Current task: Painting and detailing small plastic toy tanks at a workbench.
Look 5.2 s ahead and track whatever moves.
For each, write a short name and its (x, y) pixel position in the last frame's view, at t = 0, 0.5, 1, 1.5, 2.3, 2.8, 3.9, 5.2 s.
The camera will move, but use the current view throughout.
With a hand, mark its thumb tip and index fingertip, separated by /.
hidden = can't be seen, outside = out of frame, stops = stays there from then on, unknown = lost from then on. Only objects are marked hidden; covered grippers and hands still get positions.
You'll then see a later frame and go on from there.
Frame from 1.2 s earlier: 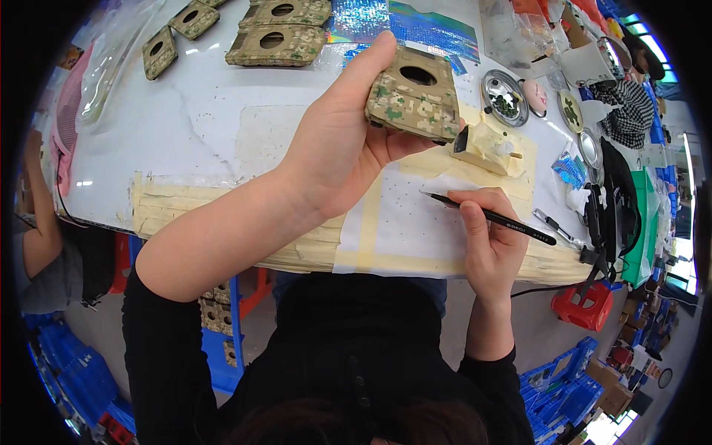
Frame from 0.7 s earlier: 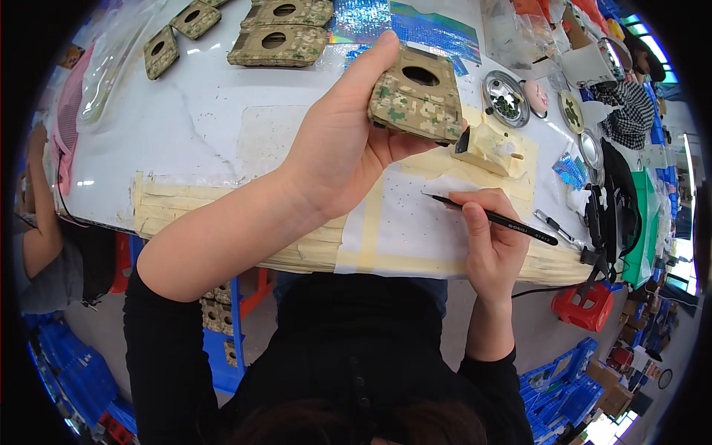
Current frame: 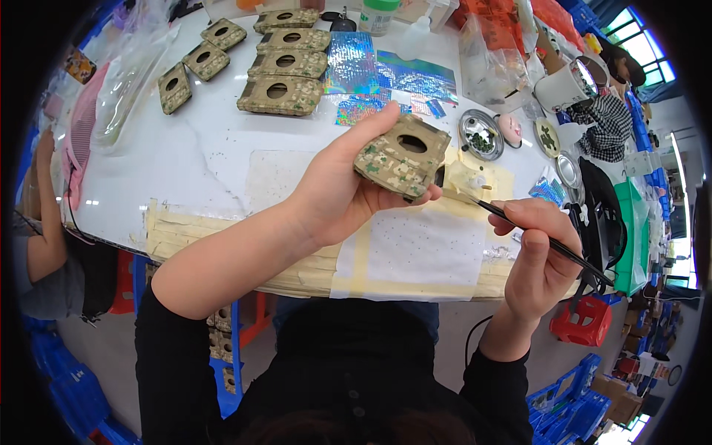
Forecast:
camouflage toy tank hull: (403, 158) (411, 175) stops
black tweezers: (540, 238) (534, 206) (530, 199) (528, 198) (531, 195) (530, 196) stops
left hand: (385, 103)/(426, 124) (396, 110)/(441, 144) stops
right hand: (524, 230)/(510, 210) (492, 204)/(479, 187) (485, 199)/(471, 184) (482, 198)/(471, 182) (483, 194)/(470, 179) (476, 196)/(467, 180) stops

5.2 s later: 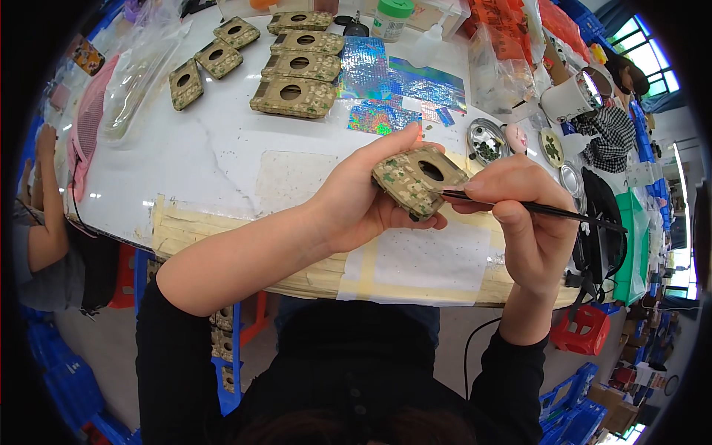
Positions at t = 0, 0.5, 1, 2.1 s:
right hand: (484, 206)/(476, 190) (486, 206)/(478, 189) (487, 205)/(477, 190) (520, 192)/(491, 176)

